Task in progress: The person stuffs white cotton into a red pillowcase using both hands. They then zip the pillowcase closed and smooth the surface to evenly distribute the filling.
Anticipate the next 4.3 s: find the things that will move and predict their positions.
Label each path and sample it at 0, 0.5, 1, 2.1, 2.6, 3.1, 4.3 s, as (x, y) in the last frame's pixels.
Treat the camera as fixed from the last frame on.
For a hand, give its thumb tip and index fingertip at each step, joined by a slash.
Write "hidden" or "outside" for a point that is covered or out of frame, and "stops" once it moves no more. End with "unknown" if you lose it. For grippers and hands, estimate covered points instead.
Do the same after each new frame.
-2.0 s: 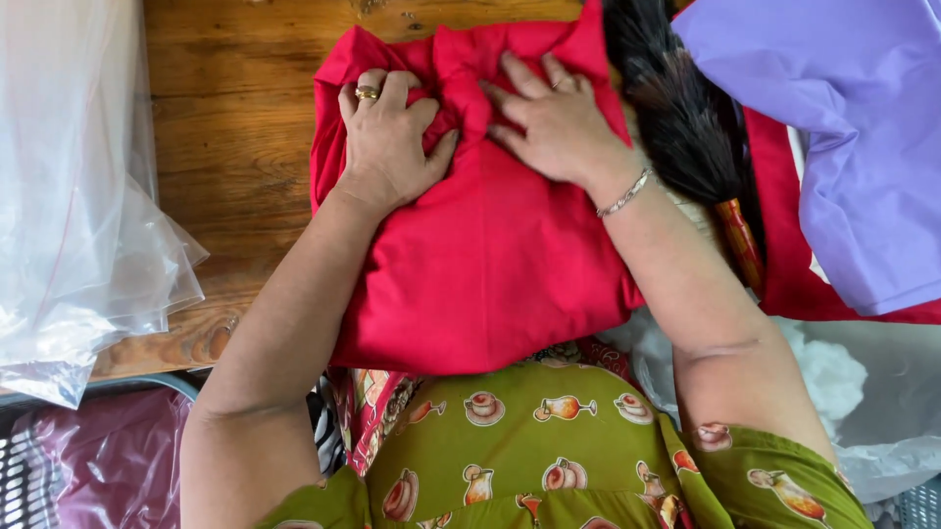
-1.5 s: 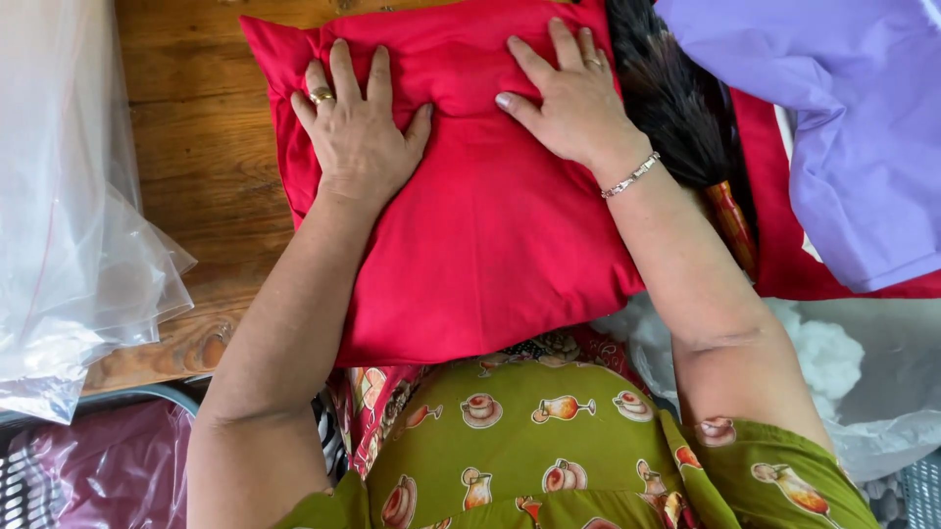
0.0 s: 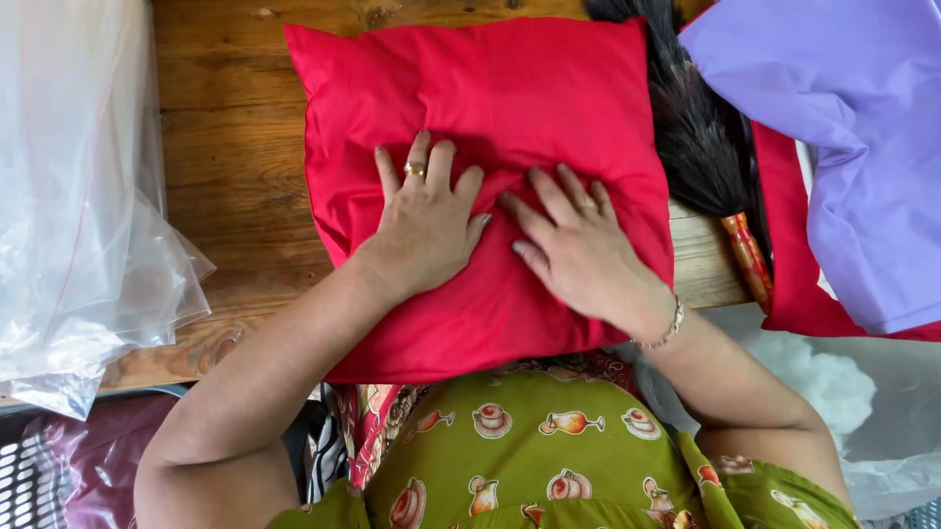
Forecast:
red stuffed pillow: (488, 194) (479, 181) (467, 160) (485, 227) (485, 221) (490, 219) (499, 206)
left hand: (483, 219)/(475, 176) (468, 223)/(441, 141) (462, 260)/(430, 186) (464, 182)/(452, 119) (476, 201)/(470, 152) (489, 205)/(481, 154) (448, 190)/(403, 142)
right hand: (517, 247)/(505, 197) (514, 238)/(498, 175) (487, 256)/(474, 214) (498, 197)/(475, 163) (502, 132)/(510, 93) (499, 110)/(497, 80) (577, 206)/(642, 117)

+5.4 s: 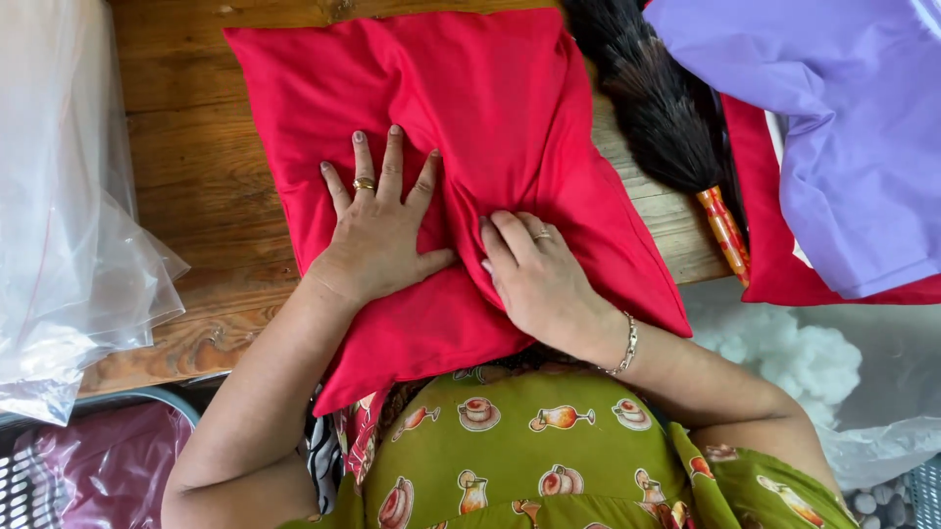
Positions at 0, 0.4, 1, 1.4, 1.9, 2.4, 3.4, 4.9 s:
red stuffed pillow: (453, 194) (452, 189) (447, 160) (441, 165) (444, 170) (435, 184) (413, 200) (426, 199)
left hand: (458, 258)/(435, 152) (459, 237)/(455, 171) (451, 245)/(467, 213) (466, 197)/(459, 183) (463, 212)/(453, 190) (493, 246)/(473, 234) (501, 129)/(498, 75) (445, 126)/(448, 102)
right hand: (487, 259)/(484, 226) (564, 250)/(591, 260) (537, 205)/(531, 191) (491, 259)/(505, 251) (528, 238)/(529, 216) (511, 286)/(512, 280) (539, 136)/(545, 84) (478, 138)/(466, 104)

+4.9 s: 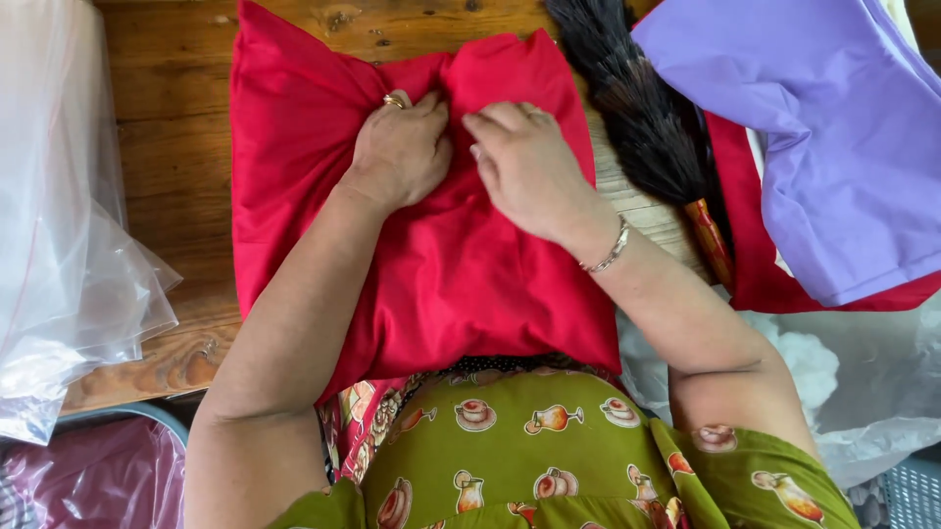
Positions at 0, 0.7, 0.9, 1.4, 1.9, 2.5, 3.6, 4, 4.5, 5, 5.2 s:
red stuffed pillow: (423, 209) (421, 203) (419, 196) (421, 200) (416, 203) (465, 203) (462, 237) (470, 218) (477, 205) (480, 210) (473, 215)
left hand: (443, 138)/(445, 114) (408, 120)/(414, 53) (403, 120)/(417, 64) (392, 109)/(373, 71) (397, 104)/(372, 60) (334, 192)/(331, 193) (453, 149)/(441, 122) (458, 164)/(427, 97) (481, 222)/(448, 194) (473, 224)/(470, 168) (475, 224)/(465, 171)
right hand: (476, 150)/(465, 117) (459, 136)/(450, 117) (461, 108)/(454, 72) (447, 206)/(433, 161) (434, 316)/(453, 245) (576, 79)/(568, 42) (500, 174)/(471, 145) (503, 137)/(501, 87) (484, 241)/(493, 174) (549, 133)/(543, 110) (519, 169)/(529, 178)

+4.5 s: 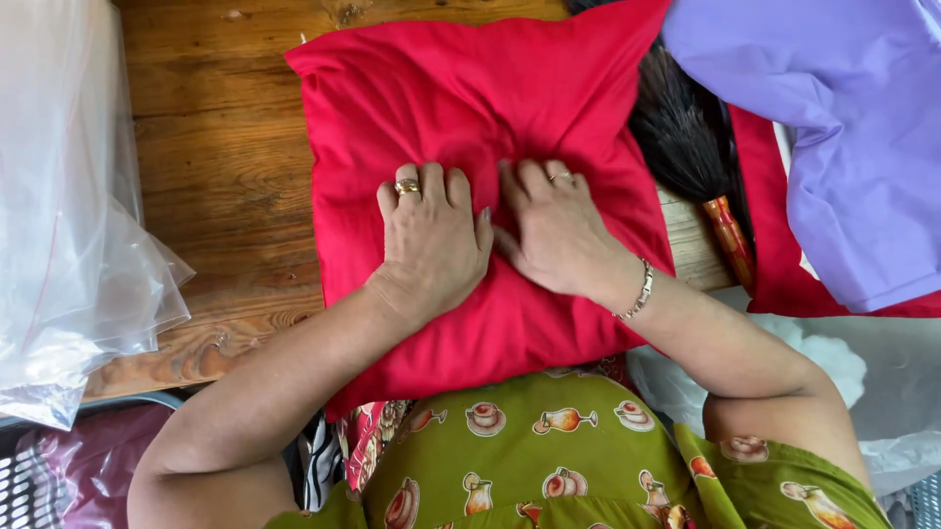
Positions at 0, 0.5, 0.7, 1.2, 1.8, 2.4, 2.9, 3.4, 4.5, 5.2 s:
red stuffed pillow: (485, 203) (489, 208) (482, 212) (487, 207) (476, 195) (475, 184) (479, 166) (484, 155) (486, 213) (474, 218)
left hand: (489, 220)/(456, 191) (481, 222)/(478, 165) (483, 222)/(473, 167) (485, 223)/(484, 157) (487, 201)/(392, 108) (453, 162)/(400, 88) (436, 264)/(401, 194) (464, 268)/(454, 220) (424, 330)/(424, 273) (435, 161)/(423, 112)
right hand: (492, 239)/(502, 171) (561, 127)/(555, 104) (529, 165)/(539, 174) (484, 124)/(486, 92) (470, 141)/(473, 90) (489, 285)/(498, 240) (544, 252)/(557, 200) (557, 254)/(556, 228) (564, 252)/(548, 226) (479, 164)/(469, 125)

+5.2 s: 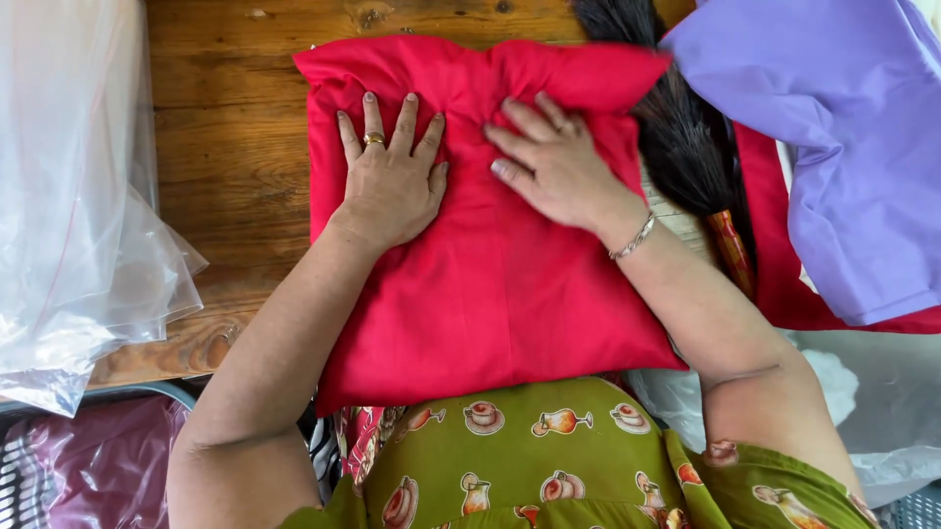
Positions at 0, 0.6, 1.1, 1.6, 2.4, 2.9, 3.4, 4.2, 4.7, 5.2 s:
red stuffed pillow: (485, 220) (495, 190) (481, 161) (483, 157) (485, 156) (483, 156) (489, 190) (496, 183) (459, 161) (464, 154)
left hand: (450, 163)/(440, 115) (421, 123)/(429, 112) (485, 215)/(469, 150) (479, 218)/(475, 152) (483, 221)/(478, 152) (475, 221)/(458, 162) (433, 148)/(411, 99) (505, 201)/(480, 128) (476, 207)/(457, 140) (496, 236)/(499, 180)
right hand: (494, 167)/(484, 130) (541, 104)/(539, 68) (521, 216)/(525, 157) (507, 278)/(505, 241) (568, 219)/(574, 182) (507, 252)/(502, 201) (479, 239)/(456, 198) (590, 158)/(614, 104) (486, 290)/(469, 239) (512, 251)/(514, 224)

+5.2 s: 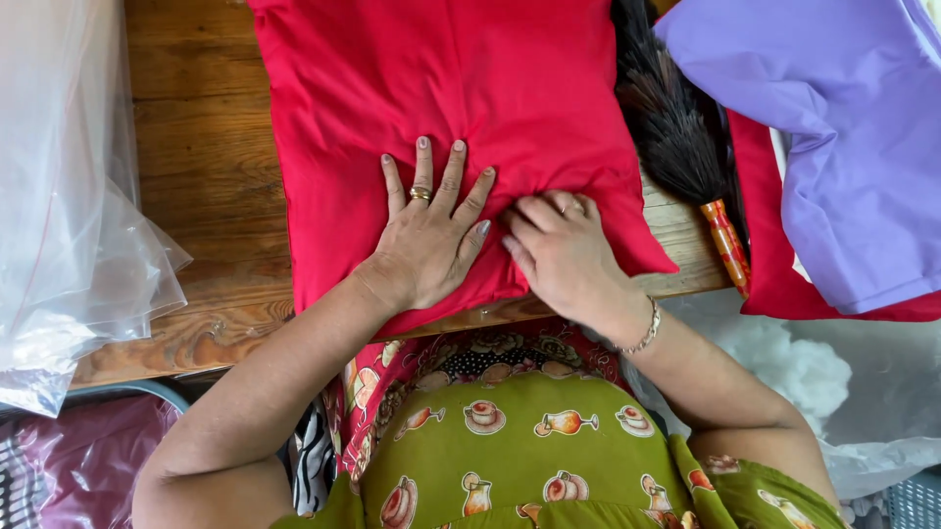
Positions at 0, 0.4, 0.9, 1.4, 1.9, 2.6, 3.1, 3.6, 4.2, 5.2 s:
red stuffed pillow: (453, 144) (458, 139) (461, 147) (464, 150) (459, 159) (484, 207) (488, 208) (484, 145) stops
left hand: (487, 227)/(489, 170) (501, 229)/(489, 164) (492, 258)/(501, 185) (493, 264)/(502, 190) (424, 128)/(385, 70) (430, 137)/(413, 111) (408, 123)/(366, 93) (447, 152)/(420, 87) (471, 183)/(442, 143) (480, 227)/(481, 158)
right hand: (503, 243)/(505, 216) (519, 225)/(521, 205) (573, 260)/(585, 263) (578, 257)/(597, 256) (492, 196)/(486, 151) (473, 181)/(472, 120) (516, 130)/(555, 52) (518, 127)/(540, 50) (493, 234)/(494, 204) (559, 238)/(571, 238)

